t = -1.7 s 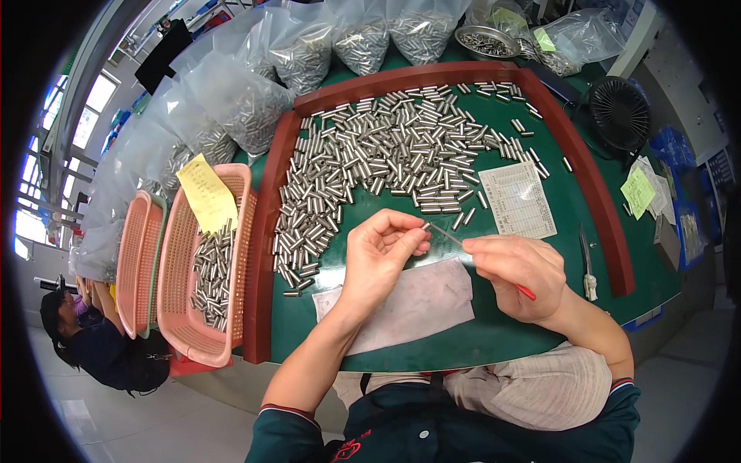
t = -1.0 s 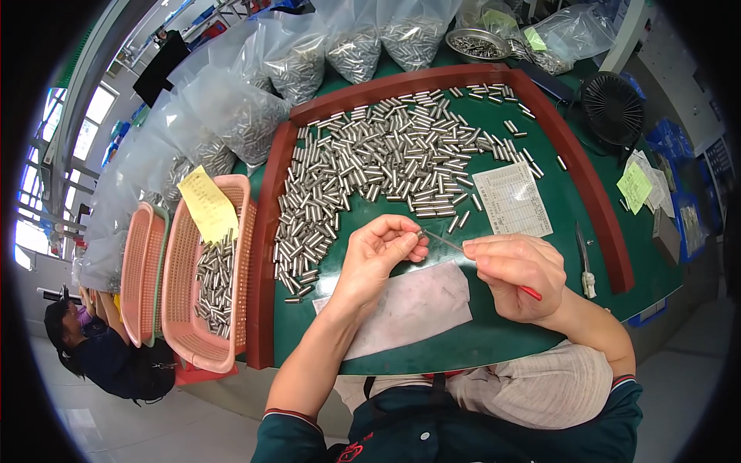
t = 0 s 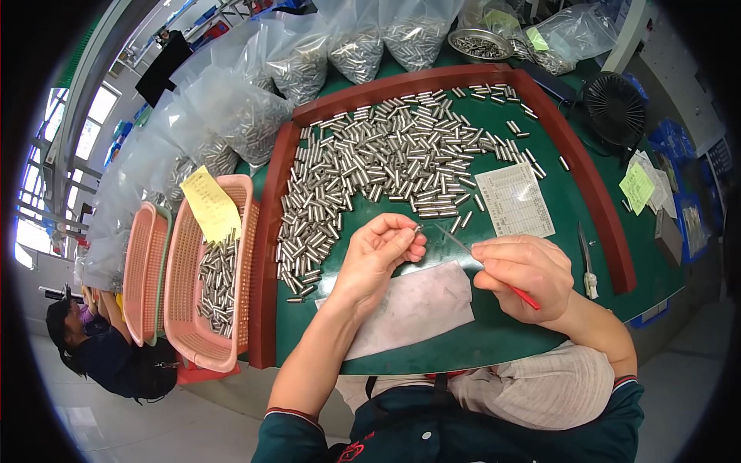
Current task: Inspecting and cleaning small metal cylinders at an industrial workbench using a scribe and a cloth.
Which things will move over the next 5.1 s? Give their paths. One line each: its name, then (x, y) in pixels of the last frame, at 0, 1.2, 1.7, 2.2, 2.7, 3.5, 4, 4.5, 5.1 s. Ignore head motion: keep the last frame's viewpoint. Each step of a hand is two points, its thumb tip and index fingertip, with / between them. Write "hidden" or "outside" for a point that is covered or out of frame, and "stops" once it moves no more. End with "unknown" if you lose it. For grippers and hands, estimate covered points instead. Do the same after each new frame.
red-handled needle file: (486, 265) (473, 269) (490, 264) (496, 232) (480, 247) (471, 275) (468, 270) (472, 268) (477, 256)
small metal cylinder: (417, 229) (422, 237) (414, 230) (421, 236) (420, 233) (410, 259) (377, 292) (348, 319) (369, 380)
left hand: (407, 230)/(410, 227) (416, 237)/(420, 234) (402, 228)/(408, 226) (410, 232)/(415, 230) (410, 233)/(414, 228) (403, 266)/(398, 255) (392, 292)/(381, 292) (345, 326)/(337, 324) (359, 381)/(367, 380)
right hand: (466, 284)/(484, 263) (466, 279)/(468, 268) (473, 280)/(488, 265) (492, 230)/(499, 224) (470, 246)/(479, 238) (452, 278)/(465, 276) (448, 276)/(464, 272) (453, 273)/(465, 270) (478, 253)/(476, 243)

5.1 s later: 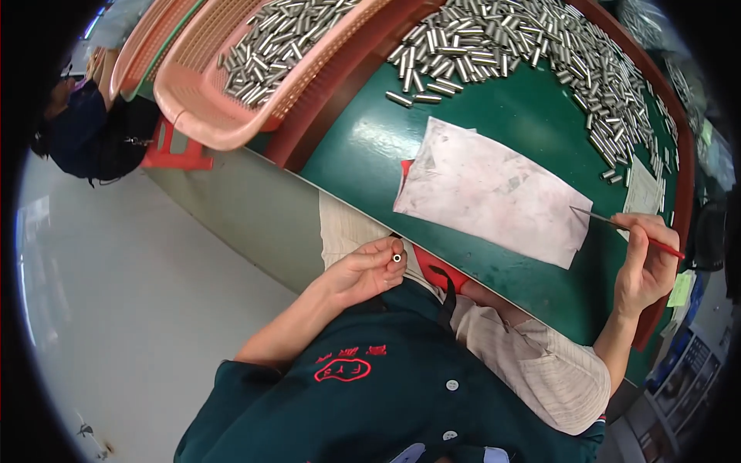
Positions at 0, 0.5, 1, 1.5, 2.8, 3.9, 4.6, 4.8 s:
red-handled needle file: (628, 229) (629, 227) (628, 228) (615, 235) (618, 234) (620, 235) (652, 249) (643, 241)
small metal cylinder: (396, 257) (398, 259) (414, 288) (627, 112) hidden hidden hidden hidden
left hand: (384, 252)/(392, 255) (386, 253)/(394, 255) (393, 282)/(413, 275) (618, 94)/(623, 93) (552, 22)/outside (513, 65)/(514, 60) (587, 153)/(581, 145) (582, 159)/(578, 149)
right hand: (630, 228)/(636, 220) (633, 227)/(638, 219) (624, 221)/(630, 219) (600, 224)/(618, 233) (603, 223)/(619, 233) (603, 224)/(620, 233) (634, 258)/(652, 246) (621, 246)/(642, 240)

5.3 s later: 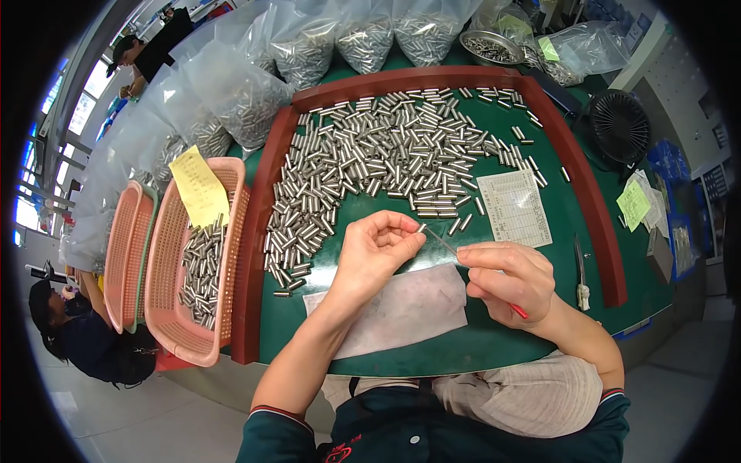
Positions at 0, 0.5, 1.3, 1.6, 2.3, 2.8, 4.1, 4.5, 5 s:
red-handled needle file: (475, 271) (469, 265) (470, 283) (469, 292) (477, 276) (491, 269) (481, 271) (472, 276) (479, 283)
small metal cylinder: (420, 229) (420, 224) (411, 236) (400, 221) (426, 232) (431, 230) (421, 231) (424, 233) (418, 222)
left hand: (418, 240)/(413, 232) (420, 237)/(414, 226) (410, 247)/(403, 234) (401, 231)/(399, 224) (418, 237)/(430, 237) (424, 238)/(435, 239) (422, 242)/(418, 233) (425, 241)/(419, 232) (416, 231)/(410, 222)
right hand: (453, 291)/(468, 274) (456, 279)/(458, 266) (456, 291)/(464, 279) (462, 304)/(464, 285) (466, 278)/(467, 269) (474, 283)/(488, 269) (462, 280)/(474, 269) (456, 281)/(464, 273) (458, 305)/(474, 288)

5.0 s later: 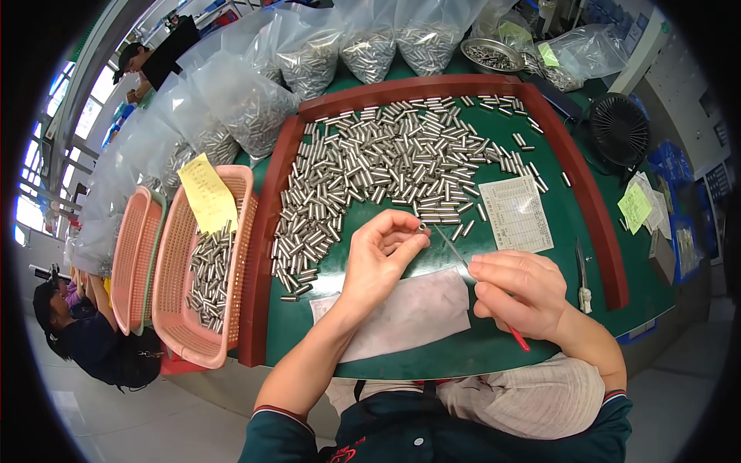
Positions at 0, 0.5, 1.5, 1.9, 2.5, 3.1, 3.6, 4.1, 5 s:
small metal cylinder: (423, 228) (429, 238) (415, 233) (418, 237) (423, 245) (430, 238) (425, 235) (420, 235) (374, 314)
left hand: (420, 237)/(414, 228) (428, 246)/(425, 238) (415, 241)/(410, 232) (420, 243)/(415, 233) (425, 250)/(417, 243) (426, 244)/(422, 235) (423, 242)/(419, 234) (418, 240)/(414, 232) (373, 323)/(365, 316)
right hand: (461, 307)/(476, 291) (456, 297)/(473, 279) (465, 301)/(470, 290) (469, 290)/(476, 279) (459, 290)/(468, 279) (465, 302)/(467, 285) (463, 296)/(471, 280) (470, 293)/(473, 287) (451, 285)/(458, 281)

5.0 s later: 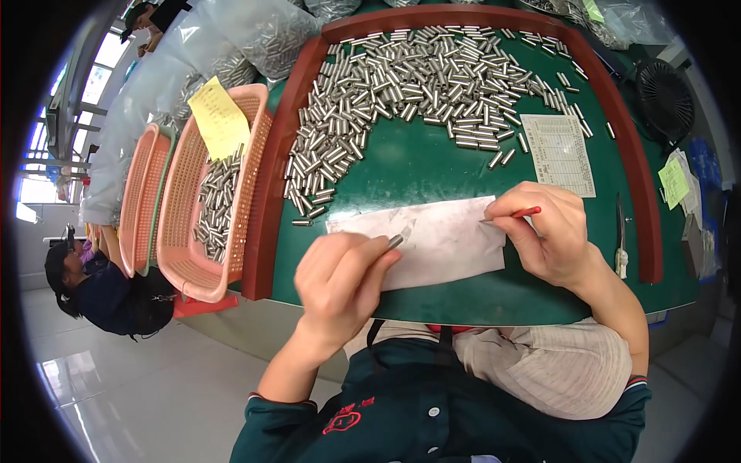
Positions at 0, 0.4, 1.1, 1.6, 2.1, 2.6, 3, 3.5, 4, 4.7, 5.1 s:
red-handled needle file: (509, 215) (518, 207) (523, 194) (522, 193) (518, 206) (510, 214) (509, 213) (508, 214) (507, 210) (546, 218) (518, 220)
small metal cylinder: (395, 241) (362, 332) (391, 331) (389, 331) (395, 264) (411, 167) (413, 170) hidden hidden hidden hidden
left hand: (392, 252)/(384, 242) (365, 341)/(354, 326) (382, 330)/(388, 329) (381, 331)/(386, 332) (389, 274)/(395, 257) (409, 170)/(403, 150) (404, 170)/(412, 149) (292, 172)/(282, 146) (350, 121)/(357, 110) (446, 168)/(439, 163) (455, 182)/(444, 177)
right hand: (488, 213)/(497, 208) (497, 209)/(505, 206) (526, 192)/(519, 174) (524, 190)/(518, 172) (500, 202)/(505, 203) (489, 214)/(496, 208) (490, 213)/(498, 208) (487, 214)/(495, 209) (487, 211)/(495, 205) (523, 218)/(530, 212) (498, 229)/(506, 224)

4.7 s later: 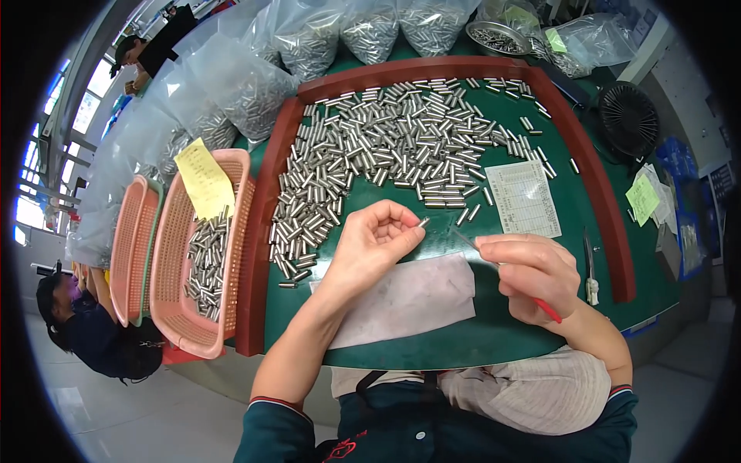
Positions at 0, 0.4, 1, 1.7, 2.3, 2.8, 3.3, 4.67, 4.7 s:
red-handled needle file: (507, 275) (484, 277) (473, 276) (480, 268) (486, 261) (476, 258) (470, 265) stops
right hand: (486, 277)/(492, 272) (467, 286)/(473, 282) (461, 287)/(460, 276) (466, 280)/(468, 268) (471, 275)/(480, 262) (464, 272)/(466, 260) (468, 284)/(466, 273) stops

